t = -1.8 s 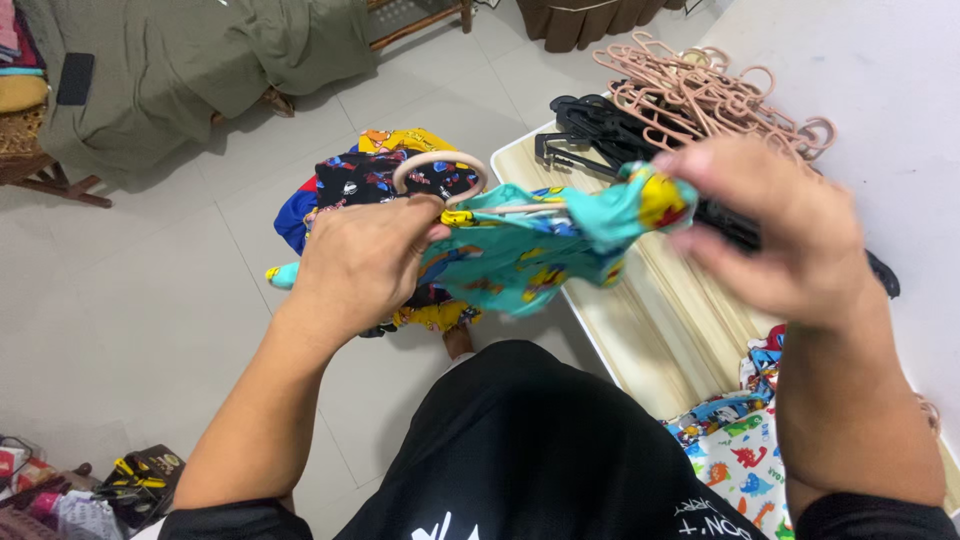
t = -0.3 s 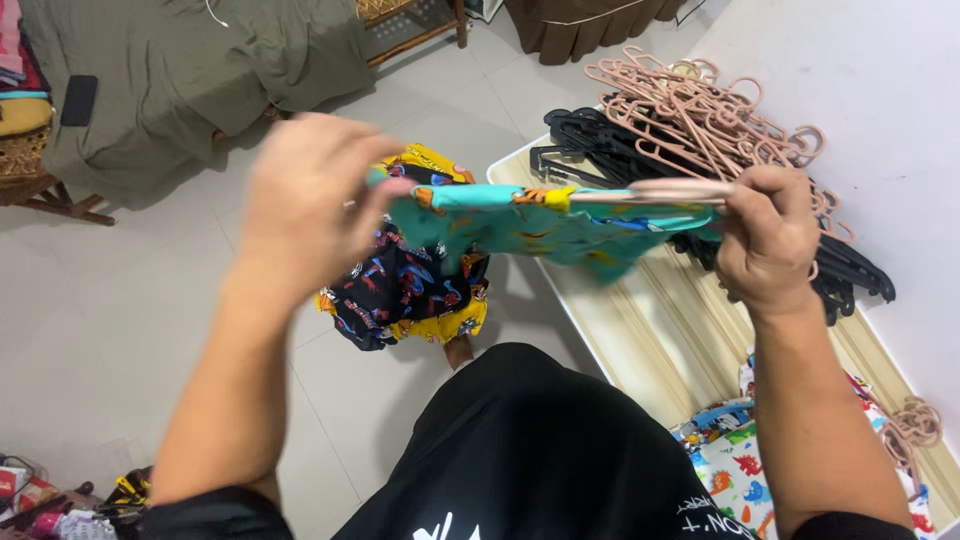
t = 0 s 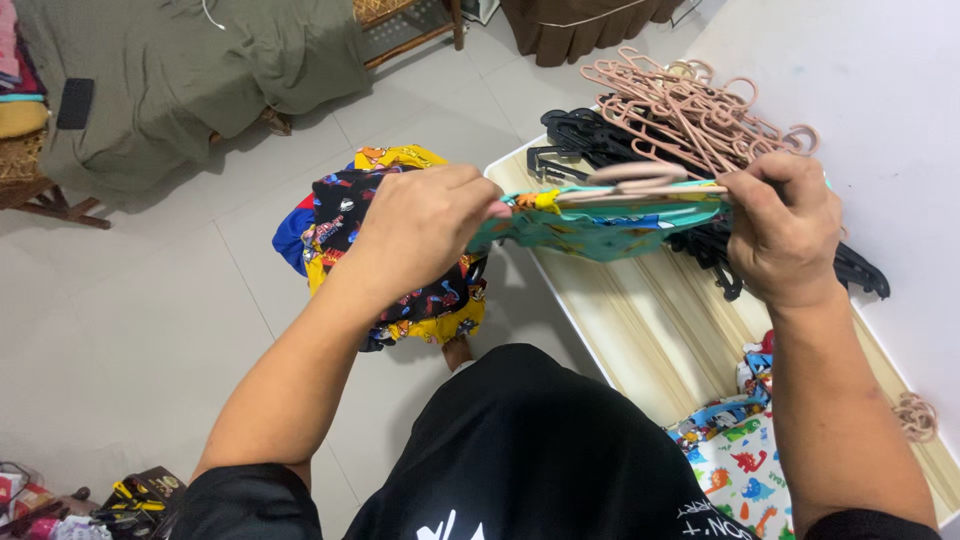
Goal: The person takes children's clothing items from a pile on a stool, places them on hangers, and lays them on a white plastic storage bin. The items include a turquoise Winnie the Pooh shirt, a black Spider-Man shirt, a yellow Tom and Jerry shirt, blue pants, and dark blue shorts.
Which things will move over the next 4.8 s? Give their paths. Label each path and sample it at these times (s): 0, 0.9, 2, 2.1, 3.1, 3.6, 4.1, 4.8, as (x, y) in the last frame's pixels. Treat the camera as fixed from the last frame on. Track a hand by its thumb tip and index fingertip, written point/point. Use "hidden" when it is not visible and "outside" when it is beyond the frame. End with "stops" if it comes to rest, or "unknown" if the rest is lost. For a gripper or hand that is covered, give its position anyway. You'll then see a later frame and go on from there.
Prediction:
turquoise Winnie the Pooh shirt: (585, 228) (554, 215) (644, 223) (651, 219) (945, 405) outside outside outside
pink plastic hanger: (638, 191) (562, 156) (756, 138) (772, 142) outside outside outside (898, 396)
left hand: (508, 209)/(487, 200) (450, 179)/(444, 168) (499, 103)/(494, 78) (492, 84)/(480, 64) (767, 195)/(754, 162) outside (936, 446)/(923, 413) (840, 348)/(843, 329)
right hand: (741, 189)/(733, 185) (787, 217)/(797, 194) (845, 229)/(855, 224) (865, 233)/(882, 233) outside outside outside (924, 494)/(943, 502)

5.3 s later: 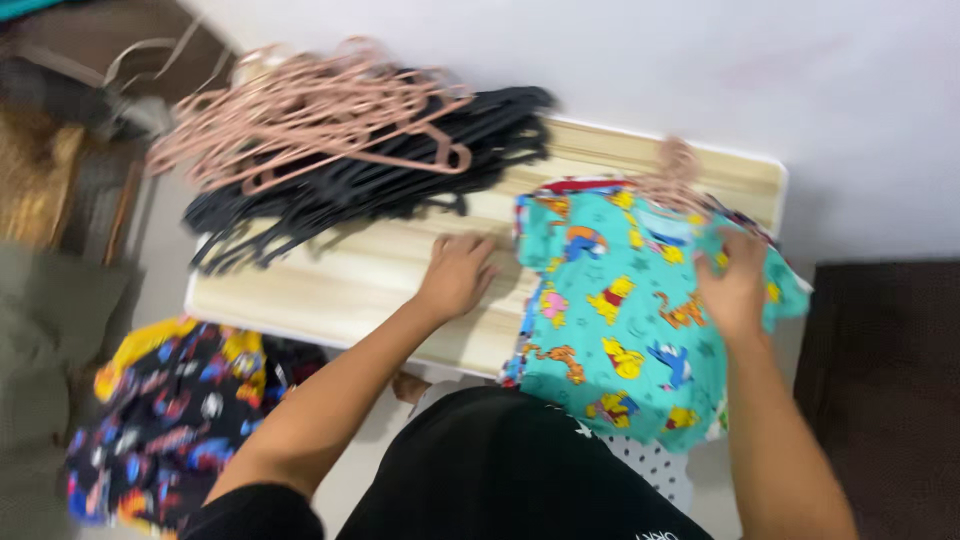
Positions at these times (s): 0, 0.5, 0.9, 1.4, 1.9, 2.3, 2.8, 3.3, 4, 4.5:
black Spider-Man shirt: (165, 435) (165, 435) (175, 447) (167, 459) (144, 480) (65, 536) (147, 504) (104, 494) (98, 488) (94, 485)
left hand: (494, 269)/(492, 245) (205, 466)/(189, 460) (197, 505)/(152, 511) (213, 516)/(198, 529) outside/(34, 528) outside (70, 530)/(57, 524) outside outside outside
right hand: (697, 256)/(718, 232) (341, 365)/(336, 349) (230, 452)/(227, 439) (228, 475)/(223, 461) (202, 477)/(183, 464) (87, 497)/(54, 485) outside/(65, 500) (104, 436)/(99, 431) (75, 449)/(50, 443) (49, 473)/(27, 468)

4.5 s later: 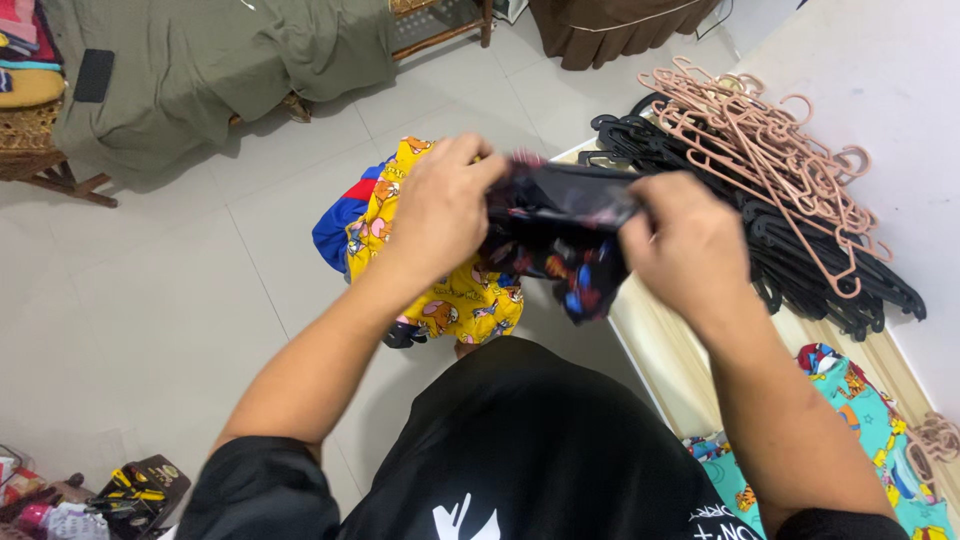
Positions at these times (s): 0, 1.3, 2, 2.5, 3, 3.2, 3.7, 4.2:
black Spider-Man shirt: (562, 233) (558, 204) (630, 240) (684, 239) (682, 239) (688, 230) (639, 204) (584, 135)
pink plastic hanger: (795, 202) (795, 202) (795, 202) (795, 202) (783, 190) (784, 182) (812, 160) (686, 156)
left hand: (480, 184)/(503, 168) (483, 180)/(490, 144) (540, 194)/(565, 162) (623, 249)/(651, 213) (618, 251)/(639, 211) (624, 250)/(646, 206) (570, 199)/(611, 130) (555, 164)/(584, 101)
right hand: (635, 212)/(631, 195) (699, 178)/(707, 163) (722, 268)/(716, 252) (800, 218)/(804, 193) (827, 228)/(844, 220) (843, 229)/(855, 221) (890, 200)/(895, 201) (800, 200)/(829, 196)

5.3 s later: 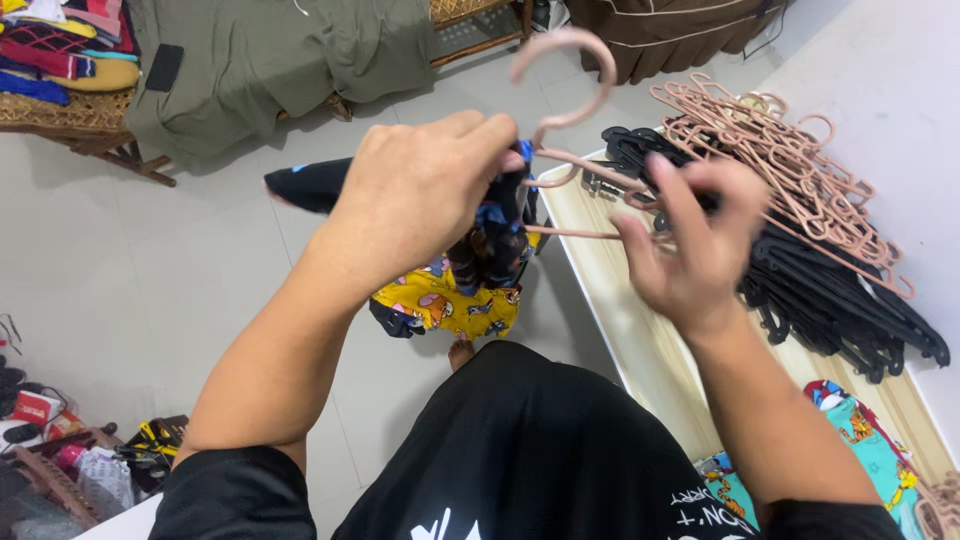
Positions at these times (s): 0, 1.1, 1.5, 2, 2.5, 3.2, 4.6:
black Spider-Man shirt: (487, 225) (447, 212) (478, 235) (504, 246) (512, 217) (554, 215) (587, 216)
pink plastic hanger: (547, 168) (428, 180) (452, 186) (499, 195) (602, 150) (660, 138) (602, 139)
left hand: (516, 158)/(496, 152) (394, 193)/(385, 191) (419, 198)/(405, 194) (466, 207)/(456, 195) (350, 179)/(337, 172) (299, 168)/(291, 140) (485, 176)/(430, 137)
right hand: (632, 212)/(658, 184) (628, 212)/(631, 187) (630, 197)/(627, 172) (588, 213)/(598, 190) (697, 174)/(708, 165) (762, 180)/(769, 168) (778, 199)/(787, 192)

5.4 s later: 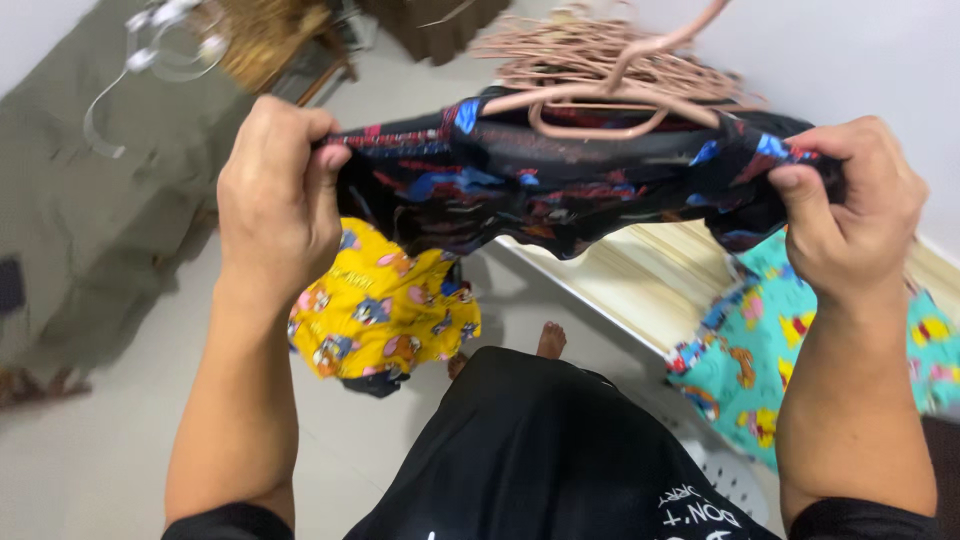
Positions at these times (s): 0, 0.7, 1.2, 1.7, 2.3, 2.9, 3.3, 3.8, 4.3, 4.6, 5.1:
black Spider-Man shirt: (562, 180) outside (897, 362) (837, 340) (798, 287) stops
pink plastic hanger: (603, 99) outside outside (888, 252) (878, 266) stops
yellow Tom and Jerry shirt: (378, 307) (378, 307) (378, 307) (378, 307) (378, 307) (378, 307) (321, 301) (269, 315) (312, 289) (393, 266) (496, 277)
left hand: (338, 145)/(326, 142) (816, 380)/(823, 357) (889, 247)/(875, 238) (792, 233)/(797, 215) (602, 249)/(603, 239) (330, 360)/(297, 354) (311, 365)/(308, 373) (295, 326)/(275, 315) (147, 304)/(160, 281) (363, 271)/(327, 243) (429, 273)/(439, 253)

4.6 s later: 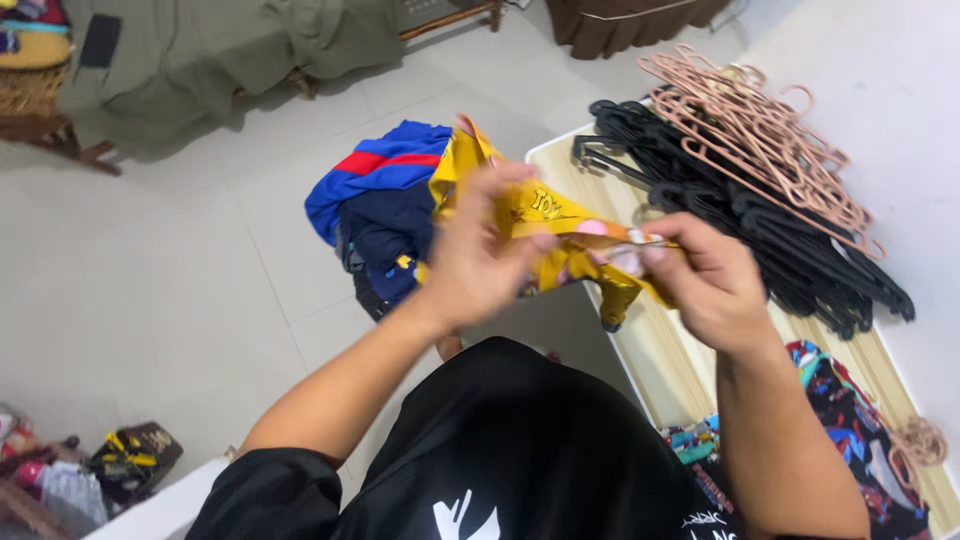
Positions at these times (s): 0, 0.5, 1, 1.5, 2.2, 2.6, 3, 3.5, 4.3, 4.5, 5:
yellow Tom and Jerry shirt: (555, 233) (624, 294) (598, 232) (649, 282) (663, 235) (668, 236) (677, 242) (672, 240) (658, 248) (655, 244) (655, 235)
pink plastic hanger: hidden hidden hidden (897, 163) (782, 154) (776, 152) (785, 151) (779, 155) (772, 142) stops
left hand: (535, 223)/(521, 181) (557, 251)/(578, 239) (566, 257)/(598, 216) (623, 263)/(656, 227) (618, 259)/(653, 221) (615, 252)/(646, 212) (626, 249)/(654, 212) (624, 256)/(654, 217) (600, 270)/(628, 231) (596, 268)/(623, 229) (595, 263)/(633, 217)
right hand: (651, 249)/(637, 239) (732, 291)/(706, 283) (703, 291)/(690, 248) (750, 306)/(737, 285) (818, 166)/(828, 149) (824, 171)/(829, 153) (831, 180)/(836, 160) (826, 192)/(839, 168) (823, 183)/(774, 139) (813, 178)/(780, 143) (820, 187)/(810, 174)

